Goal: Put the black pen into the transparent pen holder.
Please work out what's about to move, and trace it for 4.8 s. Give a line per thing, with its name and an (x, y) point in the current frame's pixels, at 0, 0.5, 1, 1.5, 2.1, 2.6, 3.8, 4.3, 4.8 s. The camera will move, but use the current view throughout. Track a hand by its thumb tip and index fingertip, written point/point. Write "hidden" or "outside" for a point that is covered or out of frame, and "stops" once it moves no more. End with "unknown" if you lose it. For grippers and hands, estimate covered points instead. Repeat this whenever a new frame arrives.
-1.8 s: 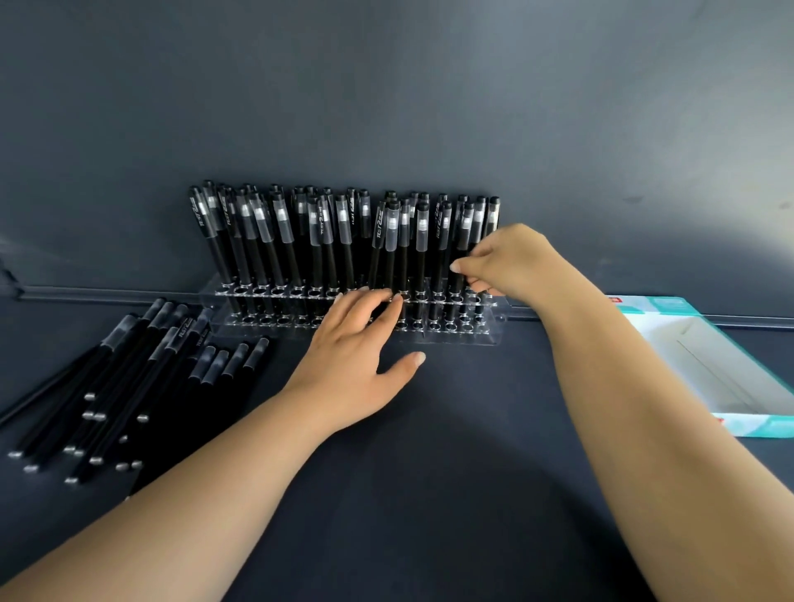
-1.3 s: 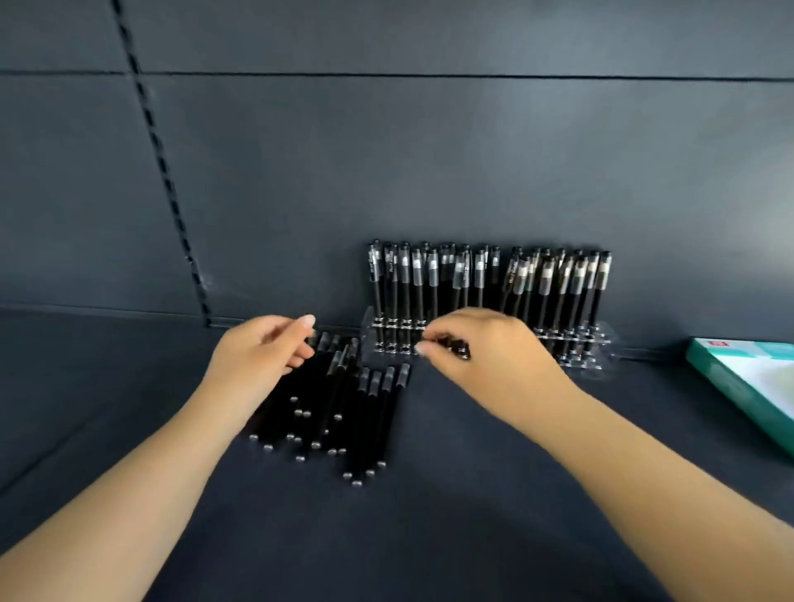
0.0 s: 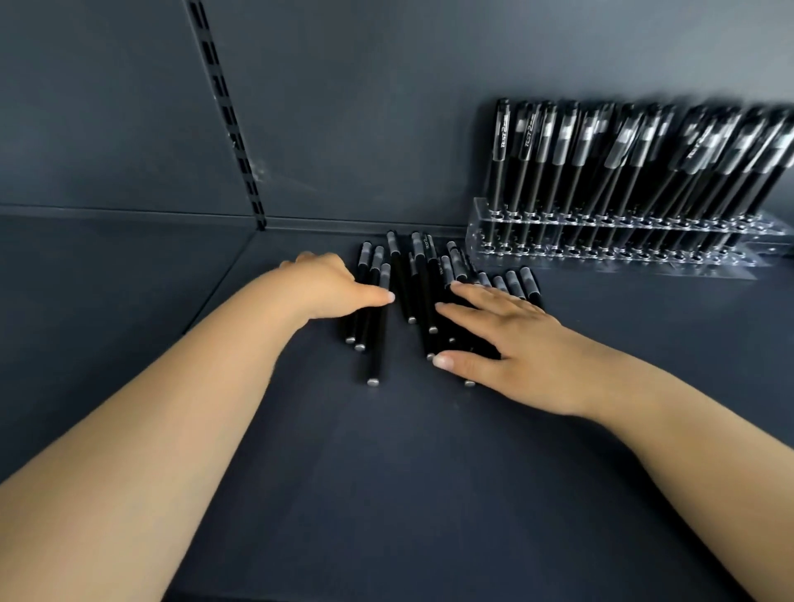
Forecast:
black pen: (380, 324) (340, 354) (455, 291) (507, 291) outside outside outside hidden hidden
black pen: (370, 298) (355, 318) (451, 236) (487, 288) (650, 192) (752, 189) (739, 184) outside outside
black pen: (359, 293) (345, 312) (435, 235) (468, 287) (633, 193) (746, 191) (728, 183) (730, 184) (702, 185)
left hand: (391, 292)/(343, 279) (371, 323)/(327, 324) (460, 270)/(471, 269) (503, 337)/(514, 320) (660, 205)/(673, 214) (759, 202)/(775, 221) (720, 188)/(728, 209) (720, 188)/(751, 192) (691, 205)/(718, 200)
right hand: (432, 354)/(423, 290) (432, 352)/(423, 290) (469, 232)/(442, 261) (502, 258)/(528, 314) outside outside outside outside outside

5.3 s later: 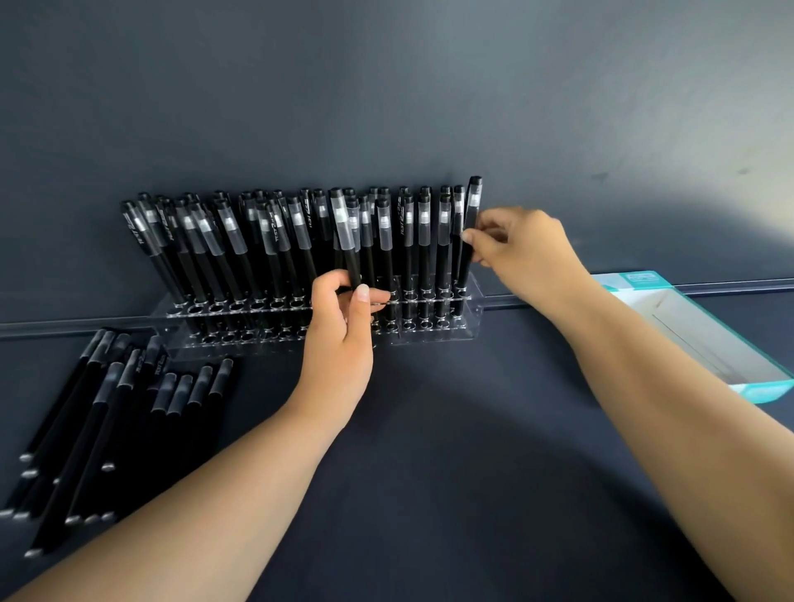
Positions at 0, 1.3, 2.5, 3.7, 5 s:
black pen: (351, 267) (148, 272) (167, 270) (148, 276) (148, 276)
left hand: (363, 282)/(371, 278) (118, 365)/(174, 338) (101, 320)/(108, 288) (20, 411)/(22, 409) (63, 452)/(58, 475)
right hand: (465, 223)/(473, 242) (133, 228)/(133, 241) (164, 269)/(176, 273) (57, 465)/(80, 410) outside/(1, 454)

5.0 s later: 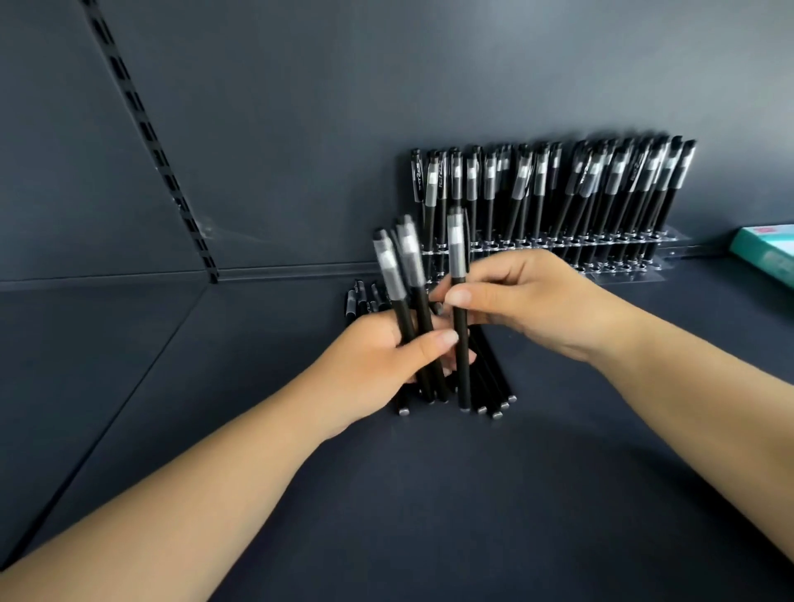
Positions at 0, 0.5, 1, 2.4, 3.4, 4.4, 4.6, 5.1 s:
black pen: (460, 310) (487, 153) (462, 185) hidden (441, 217) stops
black pen: (423, 308) (367, 241) (370, 230) (417, 233) (462, 215) hidden hidden (459, 218)
black pen: (403, 315) (357, 244) (359, 236) (399, 234) (392, 224) (447, 164) (467, 174) (507, 155)
left hand: (452, 330)/(484, 337) (359, 222)/(366, 235) (372, 241)/(380, 231) (418, 245)/(434, 230) (397, 249)/(406, 219) (455, 204)/(458, 170) (474, 210)/(479, 180) (487, 262)/(468, 226)
right hand: (456, 303)/(444, 320) (471, 145)/(484, 135) (449, 182)/(442, 164) (403, 202)/(420, 230) (447, 185)/(474, 212) (446, 112)/(445, 114) (459, 138)/(467, 112) (497, 120)/(517, 103)

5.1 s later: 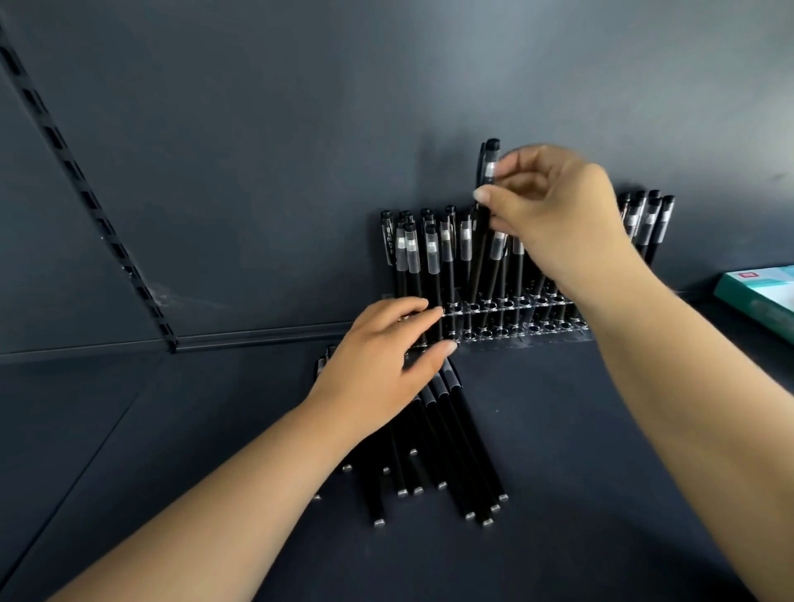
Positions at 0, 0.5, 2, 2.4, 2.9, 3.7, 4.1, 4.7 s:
black pen: (481, 226) (459, 276) stops
black pen: hidden hidden hidden hidden hidden (396, 355) (388, 394) (552, 232)
black pen: hidden hidden hidden hidden hidden (377, 339) (344, 380) (404, 301)
black pen: hidden hidden hidden hidden hidden (345, 427) (326, 402) (389, 312)
left hand: (466, 335)/(445, 291) (451, 370)/(424, 328) (349, 405)/(301, 389) (326, 412)/(283, 425) (350, 431)/(298, 429) (402, 370)/(418, 360) (354, 391)/(377, 378) (413, 309)/(438, 303)
right hand: (469, 186)/(488, 172) (445, 248)/(456, 239) (379, 446)/(363, 406) (389, 422)/(371, 414) (396, 407)/(379, 431) (377, 335)/(376, 327) (382, 363)/(375, 359) (544, 203)/(569, 183)

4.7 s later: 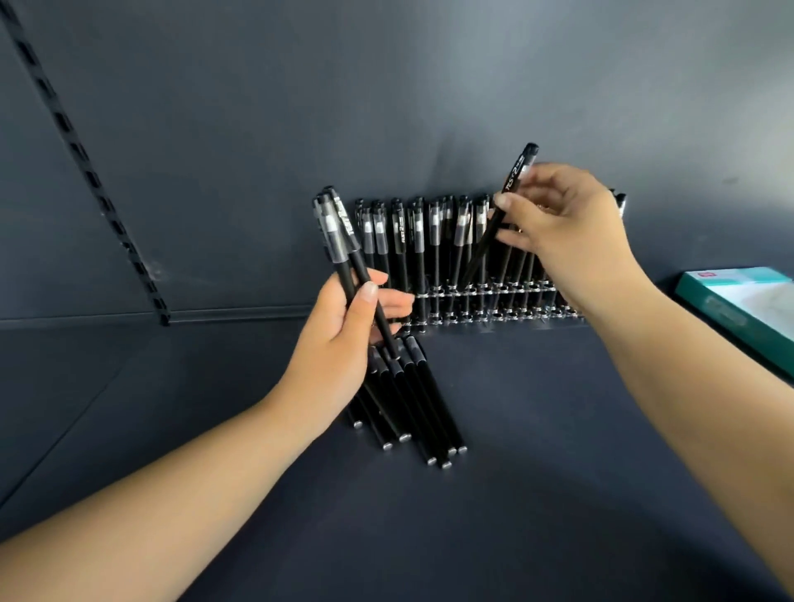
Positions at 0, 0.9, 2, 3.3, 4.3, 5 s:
black pen: (498, 217) (454, 244) hidden (440, 258) stops
black pen: (362, 273) (401, 275) (428, 265) (459, 252) hidden (455, 258)
black pen: (349, 283) (389, 283) (408, 271) (403, 265) (466, 241) (478, 248)
left hand: (371, 282)/(392, 276) (407, 281)/(423, 266) (427, 275)/(438, 257) (412, 287)/(410, 251) (451, 307)/(444, 281) (437, 351)/(414, 297)
right hand: (493, 192)/(510, 174) (445, 231)/(445, 215) (427, 233)/(421, 250) (453, 232)/(460, 255) (452, 222)/(456, 245) (469, 233)/(489, 255)

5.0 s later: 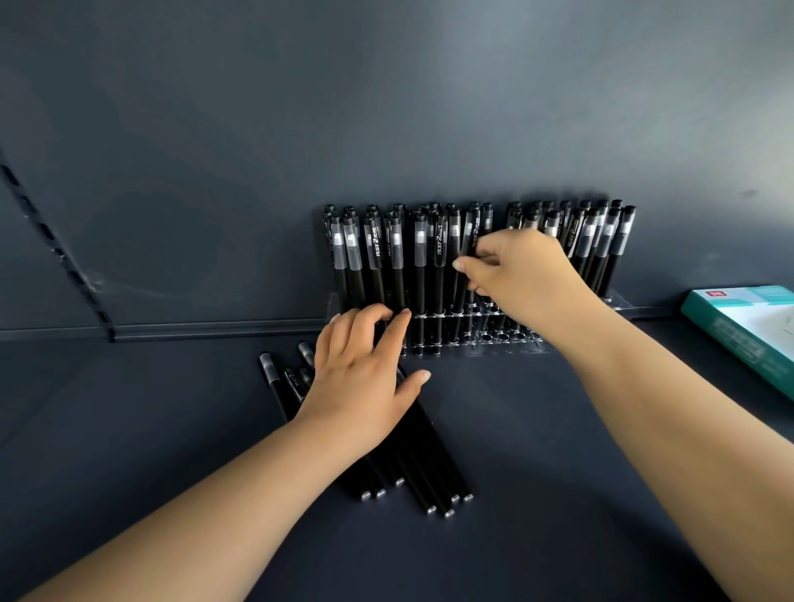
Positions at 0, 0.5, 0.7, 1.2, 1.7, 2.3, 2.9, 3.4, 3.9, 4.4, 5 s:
black pen: (465, 267) (455, 278) (456, 280) (456, 280) (456, 280) (456, 280) (456, 280) (456, 280) (456, 280) hidden hidden
black pen: hidden hidden hidden hidden hidden hidden (220, 450) (315, 386) (327, 412) (564, 224) (533, 240)
pair of black pens: hidden hidden hidden hidden (295, 417) (277, 415) (216, 430) (287, 384) (300, 412) (361, 338) (426, 316)
left hand: (417, 381)/(392, 318) (426, 341)/(404, 305) (357, 298)/(352, 276) (324, 380)/(253, 361) (325, 401)/(258, 370) (315, 395)/(254, 375) (267, 421)/(213, 441) (332, 364)/(340, 350) (337, 422)/(367, 408) (386, 321)/(410, 304) (432, 310)/(439, 294)
right hand: (455, 250)/(478, 275) (443, 262)/(471, 289) (445, 260)/(458, 279) (342, 482)/(327, 408) (350, 512)/(321, 427) (351, 537)/(321, 438) (355, 532)/(320, 450) (309, 312)/(299, 306) (312, 354)/(301, 360) (570, 179)/(574, 172) (543, 209)/(536, 200)

